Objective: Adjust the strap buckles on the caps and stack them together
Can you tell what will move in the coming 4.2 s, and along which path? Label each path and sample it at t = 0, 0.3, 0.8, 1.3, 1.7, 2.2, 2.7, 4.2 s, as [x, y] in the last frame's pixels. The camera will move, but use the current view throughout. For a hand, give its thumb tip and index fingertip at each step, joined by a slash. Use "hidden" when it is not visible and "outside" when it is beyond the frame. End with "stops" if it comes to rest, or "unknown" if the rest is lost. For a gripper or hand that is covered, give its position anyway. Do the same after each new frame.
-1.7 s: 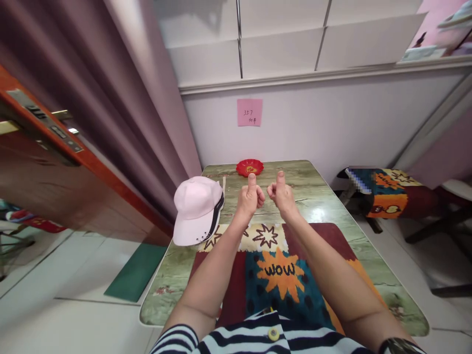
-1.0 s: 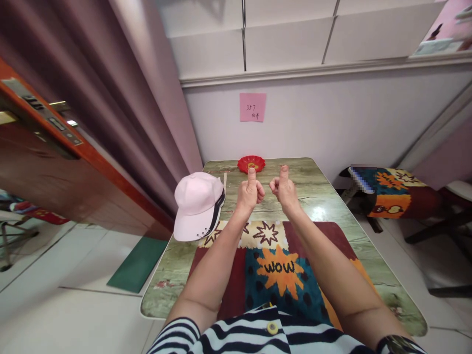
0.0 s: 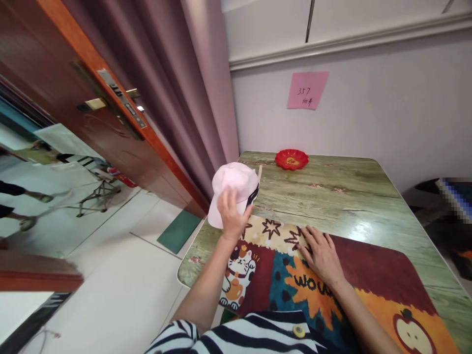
pink baseball cap: [234, 186] [236, 190] [237, 191] [235, 191] [231, 191] [239, 170] [308, 163] [305, 214]
left hand: [253, 206]/[238, 189] [241, 187]/[216, 171] [235, 184]/[220, 175] [218, 173]/[219, 169] [217, 174]/[219, 174] [223, 165]/[224, 164] [280, 186]/[282, 183] [290, 204]/[286, 204]
right hand: [300, 246]/[302, 230] [300, 245]/[301, 230] [300, 246]/[301, 230] [264, 196]/[264, 198] [246, 185]/[248, 187] [266, 181]/[268, 183] [331, 189]/[331, 190] [326, 214]/[323, 215]

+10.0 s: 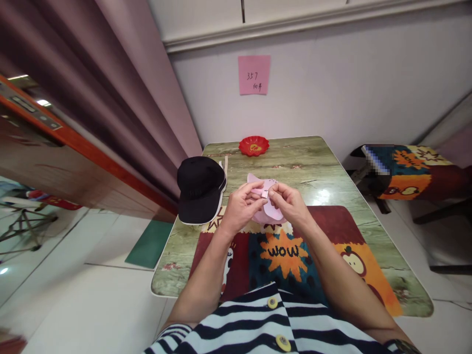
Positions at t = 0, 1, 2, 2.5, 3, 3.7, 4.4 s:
left hand: [268, 200]/[265, 188] [251, 192]/[247, 198] [270, 203]/[262, 198] [268, 196]/[260, 198] [270, 197]/[267, 193] [270, 201]/[267, 193] [272, 202]/[270, 195]
right hand: [268, 191]/[271, 200] [262, 203]/[261, 197] [268, 193]/[268, 201] [269, 193]/[269, 194] [269, 188]/[271, 194] [271, 189]/[273, 196] [268, 196]/[275, 199]

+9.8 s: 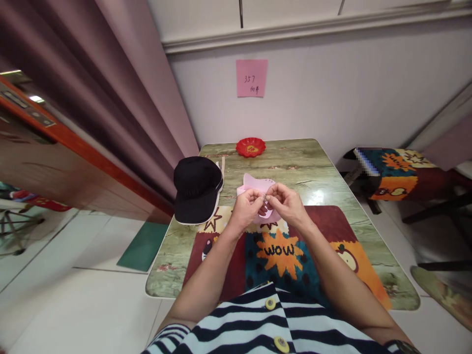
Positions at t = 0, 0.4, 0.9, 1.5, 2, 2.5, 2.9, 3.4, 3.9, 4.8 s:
left hand: [269, 198]/[263, 200] [270, 199]/[263, 196] [271, 197]/[264, 198] [272, 199]/[265, 204] [271, 198]/[264, 200] [263, 201]/[260, 200] [260, 197]/[257, 199] [251, 195]/[249, 195] [245, 188]/[245, 185] [257, 193]/[253, 198]
right hand: [266, 198]/[269, 197] [265, 202]/[269, 196] [267, 198]/[268, 198] [266, 200]/[266, 196] [266, 199]/[266, 193] [265, 202]/[258, 190] [260, 198]/[258, 192] [264, 195]/[259, 188] [261, 195]/[255, 188] [262, 192]/[263, 197]

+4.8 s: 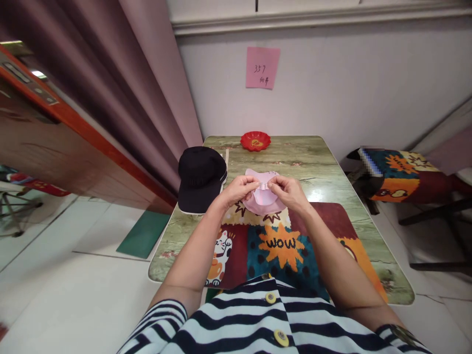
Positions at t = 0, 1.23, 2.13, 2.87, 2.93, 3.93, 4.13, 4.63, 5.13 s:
pink baseball cap: [263, 193] [265, 193] [269, 194] [275, 189] [274, 189] [273, 194] [279, 199] [321, 155] [322, 177]
left hand: [265, 185]/[260, 189] [261, 195]/[255, 199] [244, 190]/[255, 180] [249, 175]/[255, 174] [247, 177]/[257, 175] [267, 198]/[264, 193] [268, 200]/[268, 199] [265, 207]/[263, 206] [267, 210]/[264, 209]
right hand: [269, 185]/[269, 190] [271, 193]/[272, 198] [291, 198]/[283, 187] [295, 177]/[296, 177] [294, 178]/[292, 178] [305, 215]/[298, 208] [297, 218]/[301, 209] [331, 181]/[336, 177] [328, 199]/[335, 197]

